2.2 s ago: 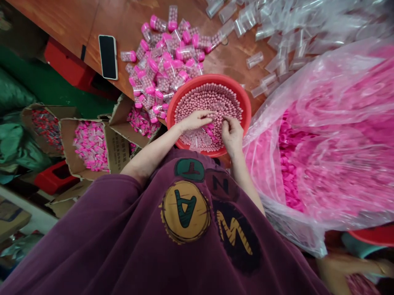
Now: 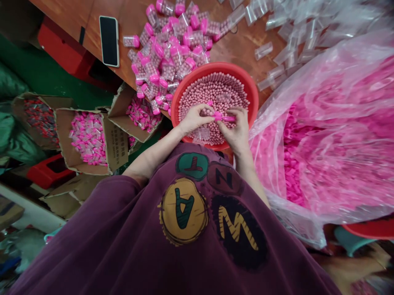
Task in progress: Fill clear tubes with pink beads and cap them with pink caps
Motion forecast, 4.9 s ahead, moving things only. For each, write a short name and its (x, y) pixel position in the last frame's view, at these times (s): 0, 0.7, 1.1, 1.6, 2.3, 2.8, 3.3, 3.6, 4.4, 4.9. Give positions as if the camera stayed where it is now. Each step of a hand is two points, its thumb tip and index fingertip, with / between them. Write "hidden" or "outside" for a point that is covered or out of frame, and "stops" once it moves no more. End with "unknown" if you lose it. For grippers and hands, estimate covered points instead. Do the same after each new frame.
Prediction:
clear plastic tube: (208, 115) (215, 115) (217, 117) (224, 121) (218, 123) (216, 122) (218, 124) (216, 121) (218, 120) (219, 121)
pink cap: (219, 116) (221, 110) (223, 112) (231, 114) (222, 118) (221, 118) (224, 121) (222, 118) (226, 116) (227, 116)
left hand: (216, 118)/(212, 114) (223, 116)/(219, 118) (229, 115)/(222, 120) (230, 132)/(228, 120) (228, 127)/(218, 125) (227, 129)/(219, 124) (236, 120)/(222, 126) (231, 119)/(221, 123) (223, 124)/(225, 120) (228, 119)/(227, 122)
right hand: (216, 120)/(222, 114) (224, 110)/(220, 109) (225, 113)/(222, 115) (234, 117)/(230, 117) (228, 120)/(222, 122) (227, 123)/(220, 118) (231, 127)/(223, 119) (227, 129)/(225, 116) (229, 121)/(226, 115) (229, 119)/(224, 116)

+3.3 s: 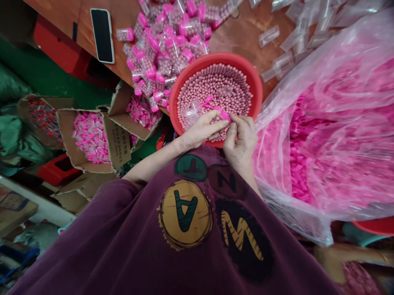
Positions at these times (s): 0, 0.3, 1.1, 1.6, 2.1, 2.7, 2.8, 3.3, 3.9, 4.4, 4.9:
left hand: (237, 115)/(222, 122) (232, 114)/(222, 119) (224, 120)/(226, 116) (229, 114)/(228, 117) (225, 116)/(229, 116) (230, 114)/(230, 115) (230, 113)/(229, 114) (229, 114)/(226, 116) (230, 112)/(223, 116) (227, 116)/(225, 115) (223, 121)/(225, 114)
right hand: (232, 123)/(223, 115) (228, 125)/(225, 112) (230, 117)/(227, 110) (230, 114)/(225, 112) (231, 120)/(223, 114) (236, 119)/(229, 114) (234, 119)/(227, 114) (229, 121)/(222, 118) stops

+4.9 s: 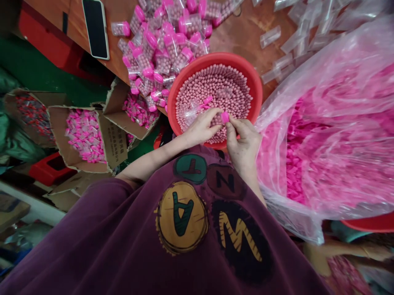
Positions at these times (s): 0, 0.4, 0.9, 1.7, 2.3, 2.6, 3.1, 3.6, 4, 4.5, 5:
clear plastic tube: (217, 120) (216, 123) (217, 121) (216, 122) (169, 107) (157, 103) hidden hidden hidden hidden hidden
pink cap: (225, 117) (222, 119) (224, 118) (221, 115) (175, 100) (157, 94) hidden hidden hidden hidden hidden
pink cap: hidden hidden hidden hidden hidden hidden hidden hidden hidden (236, 102) (231, 109)
left hand: (223, 124)/(224, 116) (222, 127)/(224, 116) (226, 121)/(226, 117) (226, 115)/(224, 118) (176, 103)/(176, 97) (161, 107)/(166, 102) (201, 101)/(207, 102) (215, 97)/(219, 97) (218, 106)/(223, 99) (223, 104)/(221, 95) (217, 101)/(215, 99)
right hand: (228, 123)/(222, 116) (225, 126)/(217, 116) (231, 124)/(239, 104) (207, 126)/(216, 111) (211, 121)/(218, 109) (207, 108)/(206, 104) (213, 115)/(211, 114) (214, 119)/(211, 119) (214, 121)/(212, 117) (236, 100)/(233, 100) (228, 111)/(228, 99)

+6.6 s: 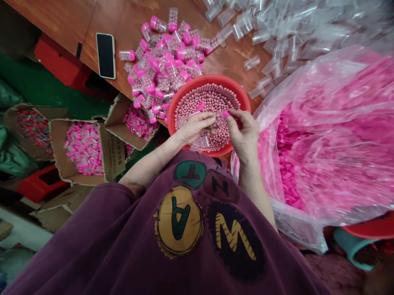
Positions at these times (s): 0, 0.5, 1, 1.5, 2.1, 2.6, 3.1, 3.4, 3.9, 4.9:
clear plastic tube: (216, 120) (212, 118) (216, 120) (215, 124) (217, 126) (211, 128) (192, 129) (190, 130) hidden hidden
pink cap: (225, 114) (229, 118) (223, 114) (222, 119) (224, 123) (216, 122) (194, 123) (192, 125) hidden hidden
left hand: (219, 116)/(219, 117) (212, 117)/(215, 115) (221, 118)/(221, 117) (227, 120)/(220, 121) (226, 123)/(225, 120) (222, 123)/(218, 124) (200, 124)/(198, 124) (199, 121)/(196, 128) unknown
right hand: (225, 115)/(224, 112) (229, 119)/(226, 114) (225, 115)/(222, 114) (226, 124)/(218, 118) (211, 132)/(219, 118) (203, 133)/(213, 123) (184, 135)/(190, 122) (185, 137)/(187, 128) (196, 117)/(198, 111) (214, 114)/(216, 112)

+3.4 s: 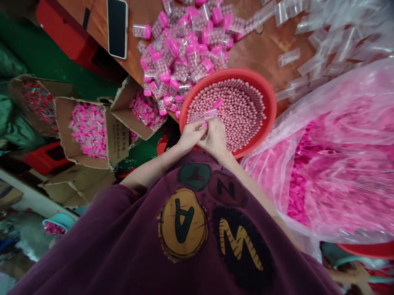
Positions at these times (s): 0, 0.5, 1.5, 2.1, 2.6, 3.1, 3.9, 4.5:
clear plastic tube: hidden hidden (218, 106) (224, 113) (225, 118) (230, 124) (235, 125) (232, 129)
pink cap: hidden hidden (235, 116) (245, 118) (240, 113) (242, 117) (242, 121) (241, 124)
right hand: (195, 135)/(199, 126) (210, 114)/(213, 107) (231, 113)/(233, 110) (242, 119)/(245, 111) (241, 117)/(242, 108) (240, 122)/(241, 111) unknown

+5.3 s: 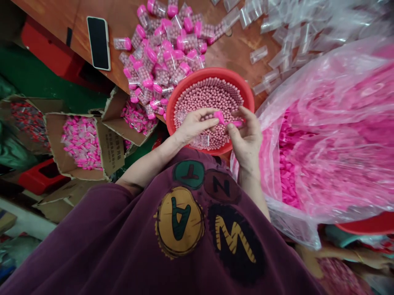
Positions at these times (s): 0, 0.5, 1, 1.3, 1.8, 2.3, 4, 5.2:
clear plastic tube: (211, 120) (215, 122) (208, 126) (169, 115) hidden hidden hidden hidden
pink cap: (219, 117) (221, 117) (214, 120) (176, 111) hidden hidden hidden hidden
clear plastic tube: hidden hidden hidden (209, 122) (205, 118) hidden (219, 119) (215, 122)
left hand: (224, 118)/(221, 114) (226, 120)/(224, 117) (218, 120)/(218, 122) (183, 112)/(184, 112) (196, 119)/(202, 117) (204, 116)/(209, 118) (220, 119)/(225, 118) (213, 115)/(219, 122)
right hand: (227, 122)/(228, 109) (203, 129)/(218, 111) (200, 131)/(210, 117) (212, 128)/(217, 117) (207, 125)/(204, 115) (209, 124)/(207, 111) unknown

